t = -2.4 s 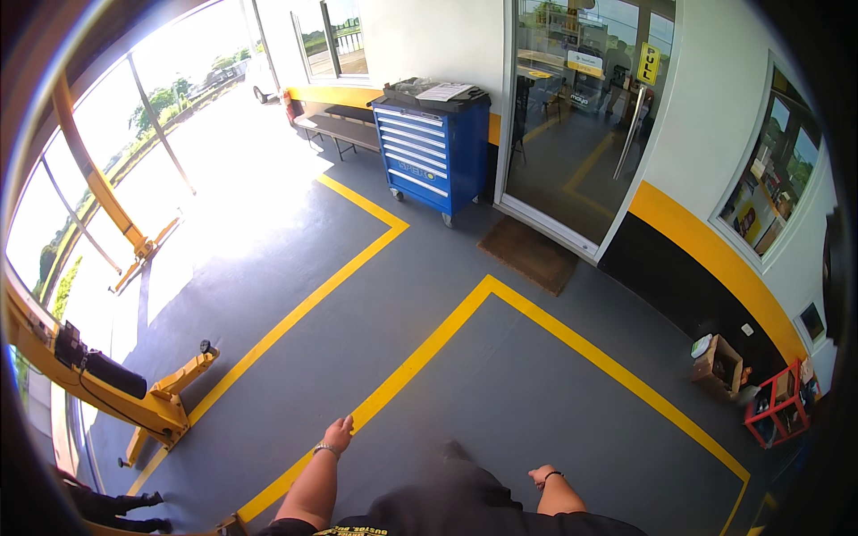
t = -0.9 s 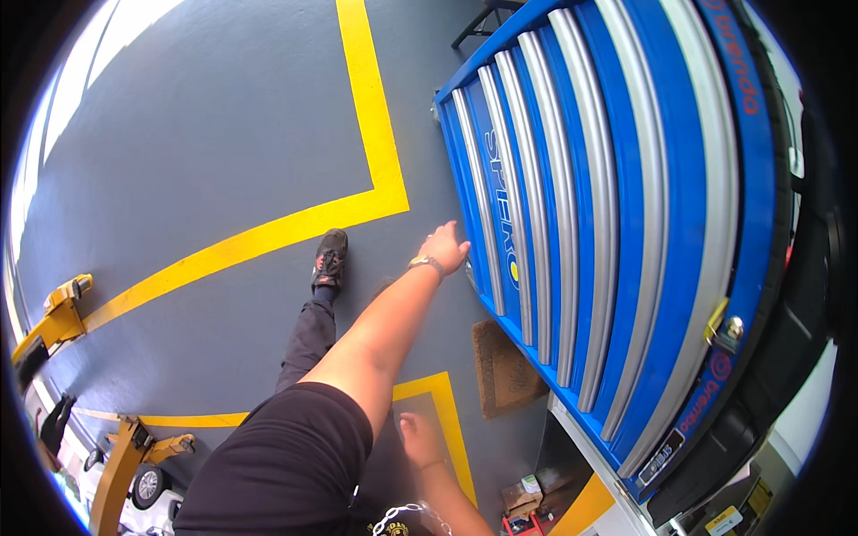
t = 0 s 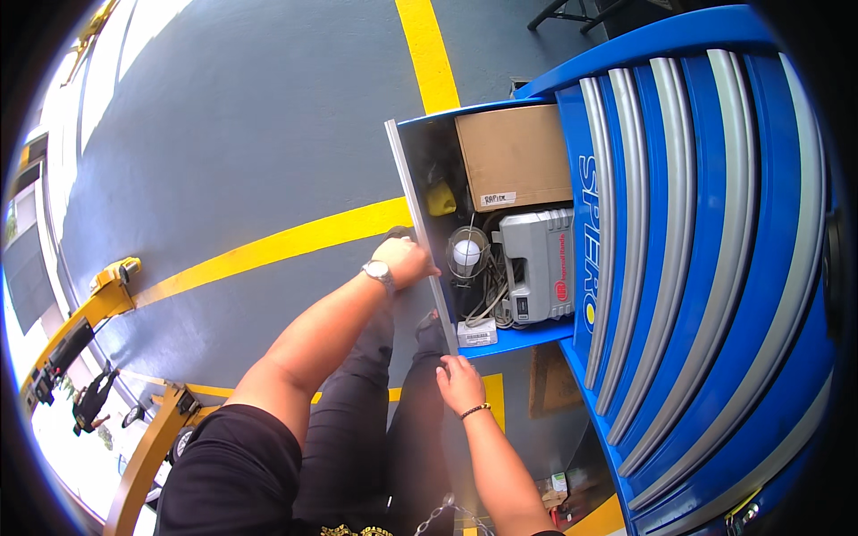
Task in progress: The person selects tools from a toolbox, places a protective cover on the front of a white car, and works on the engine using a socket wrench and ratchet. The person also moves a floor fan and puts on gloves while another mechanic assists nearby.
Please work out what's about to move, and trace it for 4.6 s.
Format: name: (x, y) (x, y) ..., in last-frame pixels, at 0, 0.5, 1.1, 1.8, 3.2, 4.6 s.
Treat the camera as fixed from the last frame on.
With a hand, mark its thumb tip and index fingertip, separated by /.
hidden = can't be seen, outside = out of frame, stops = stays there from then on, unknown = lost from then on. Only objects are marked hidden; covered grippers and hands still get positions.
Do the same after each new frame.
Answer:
left hand: (443, 266)/(420, 256) (436, 173)/(426, 163) (415, 359)/(418, 342) (433, 382)/(432, 371) (547, 531)/(534, 530) outside
right hand: (441, 369)/(445, 360) (464, 392)/(470, 380) (435, 337)/(436, 331) (441, 382)/(447, 382) outside outside

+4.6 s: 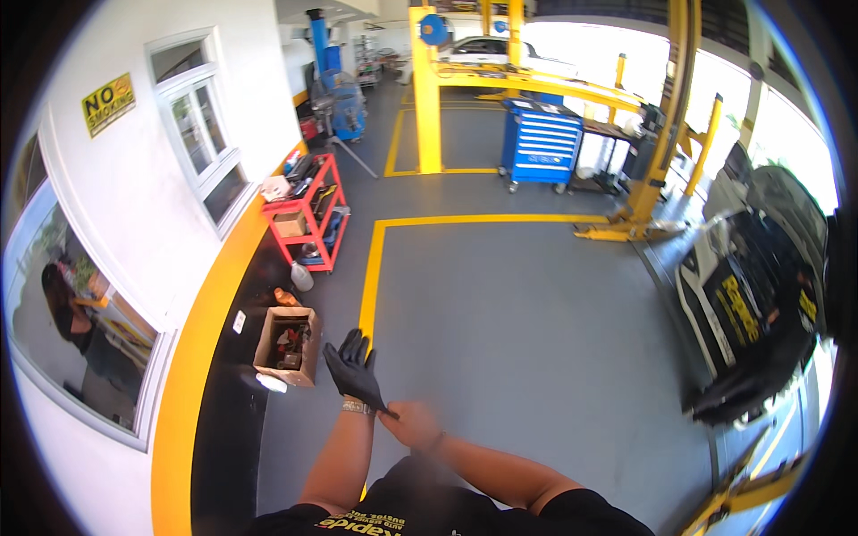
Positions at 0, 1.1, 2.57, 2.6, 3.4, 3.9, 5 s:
black fan power plug and cord: hidden hidden hidden hidden (319, 70) (306, 85) (255, 142)
left hand: (332, 347)/(358, 333) (402, 217)/(401, 219) (338, 113)/(337, 114) (338, 112)/(337, 113) (315, 65)/(313, 65) (319, 87)/(318, 87) (284, 132)/(282, 135)
right hand: (383, 416)/(392, 417) (386, 207)/(389, 212) (397, 106)/(397, 108) (396, 106)/(396, 107) (344, 83)/(343, 82) (313, 82)/(310, 85) (257, 141)/(259, 143)

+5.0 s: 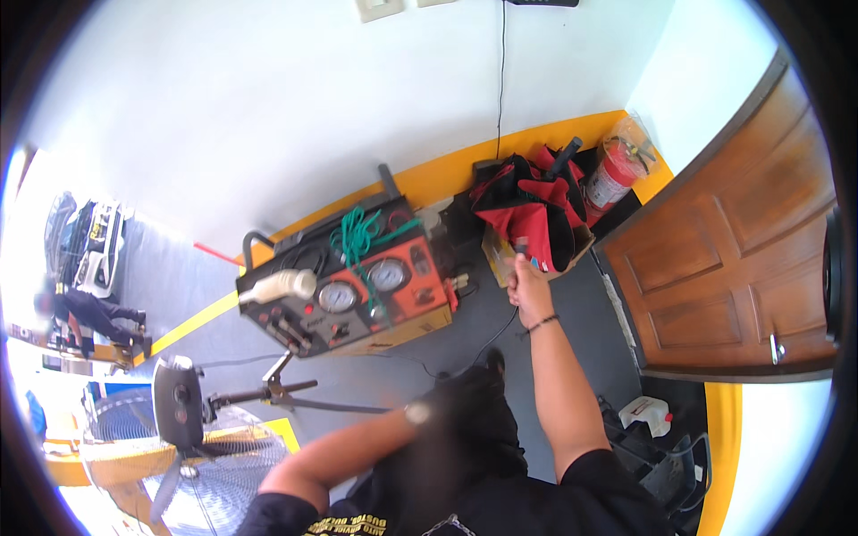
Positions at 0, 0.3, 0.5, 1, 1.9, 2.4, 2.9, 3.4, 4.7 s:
metal pedestal floor fan: (181, 442) (181, 442) (181, 442) (181, 442) (181, 442) (184, 434) (201, 441) (189, 421) (157, 409)
black fan power plug and cord: (520, 249) (470, 231) (461, 233) (469, 233) hidden hidden hidden hidden hidden
left hand: (477, 408)/(481, 393) (375, 409)/(373, 402) (368, 438)/(369, 434) (416, 432)/(417, 434) (420, 482)/(412, 483) (245, 511)/outside (249, 514)/outside (211, 535)/outside (175, 405)/(158, 408)
right hand: (520, 260)/(510, 266) (469, 229)/(474, 235) (459, 230)/(464, 235) (461, 234)/(463, 237) (491, 270)/(492, 271) (205, 353)/(213, 377) (197, 369)/(208, 377) (183, 370)/(178, 350) (514, 284)/(516, 290)

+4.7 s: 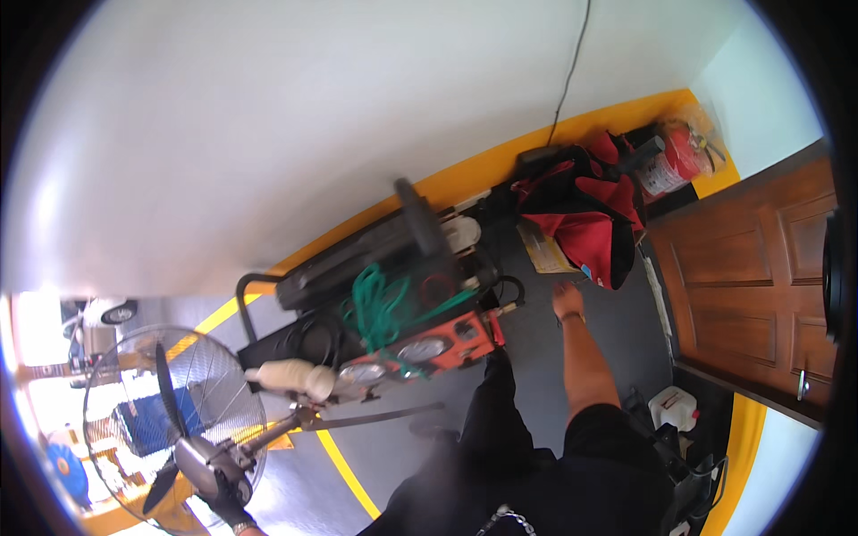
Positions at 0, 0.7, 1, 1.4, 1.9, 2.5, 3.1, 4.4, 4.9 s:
metal pedestal floor fan: (188, 442) (156, 379) (195, 450) (186, 445) (180, 436) (182, 436) (180, 437) (167, 440) (171, 461)
left hand: (205, 453)/(189, 456) (205, 485)/(189, 487) (226, 490)/(200, 495) (227, 474)/(199, 484) (222, 475)/(201, 488) (224, 478)/(202, 492) (225, 476)/(203, 491) (219, 458)/(194, 464) (271, 504)/(247, 499)
right hand: (558, 285)/(559, 289) (485, 211)/(493, 217) (484, 206)/(494, 210) (512, 212)/(519, 207) (501, 205)/(510, 203) (499, 206)/(508, 204) (495, 206)/(505, 206) (451, 365)/(464, 364) (464, 438)/(474, 436)

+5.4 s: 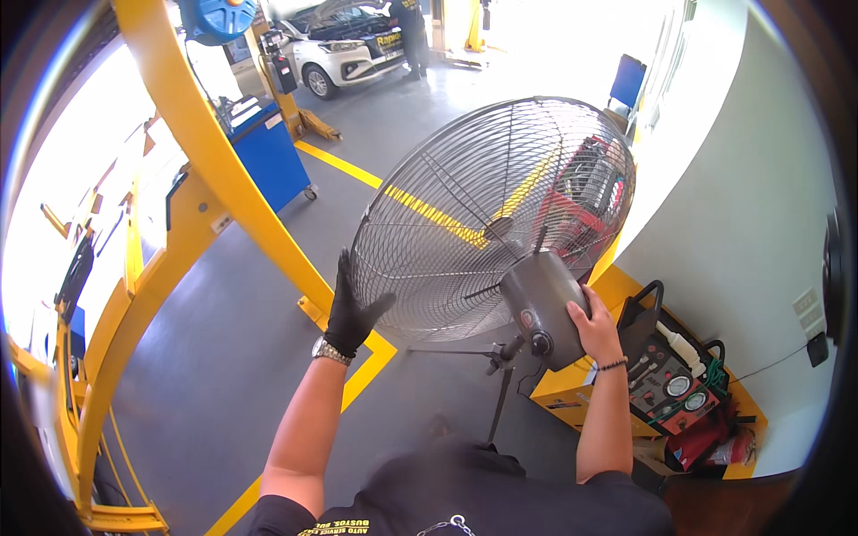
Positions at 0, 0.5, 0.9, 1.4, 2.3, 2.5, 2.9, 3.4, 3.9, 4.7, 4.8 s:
metal pedestal floor fan: (507, 244) (516, 263) (579, 329) (584, 404) hidden hidden hidden hidden hidden hidden hidden
left hand: (391, 296)/(348, 252) (375, 315)/(372, 252) (335, 278)/(348, 267) (341, 211)/(344, 211) (337, 142)/(339, 145) (348, 106)/(347, 108) (342, 128)/(343, 132) (342, 84)/(341, 86) (358, 70)/(356, 71) (368, 34)/(367, 35) (363, 41)/(362, 42)
right hand: (572, 306)/(586, 289) (607, 327)/(608, 323) (590, 413)/(596, 420) (388, 358)/(381, 371) (441, 166)/(443, 172) (465, 145)/(466, 149) (428, 90)/(431, 92) (425, 89)/(427, 92) (411, 56)/(413, 58) (382, 40)/(381, 39) (381, 39)/(380, 39)

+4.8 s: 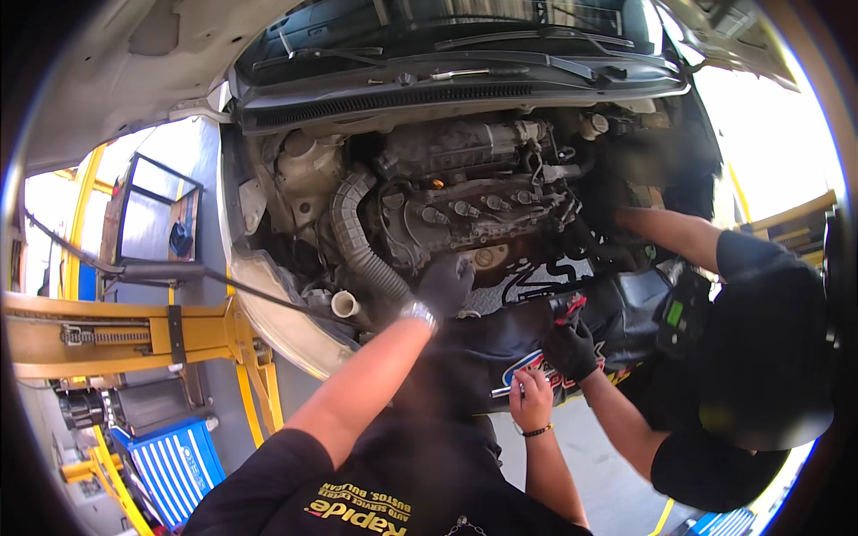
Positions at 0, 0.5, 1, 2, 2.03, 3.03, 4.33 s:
chrome socket with extension bar: (512, 389) (513, 393) (521, 390) (522, 386) (522, 385) (550, 370) (426, 353)
short metal spark plug socket: (463, 265) hidden hidden hidden hidden (421, 248) (421, 248)
left hand: (465, 273)/(463, 259) (441, 232)/(432, 214) (446, 230)/(435, 216) (453, 240)/(459, 220) (452, 245)/(458, 223) (514, 387)/(516, 372) (416, 379)/(423, 383)
right hand: (514, 382)/(516, 374) (523, 379)/(525, 373) (536, 392)/(536, 386) (551, 377)/(553, 368) (552, 378)/(555, 369) (578, 376)/(580, 365) (462, 77)/(464, 81)

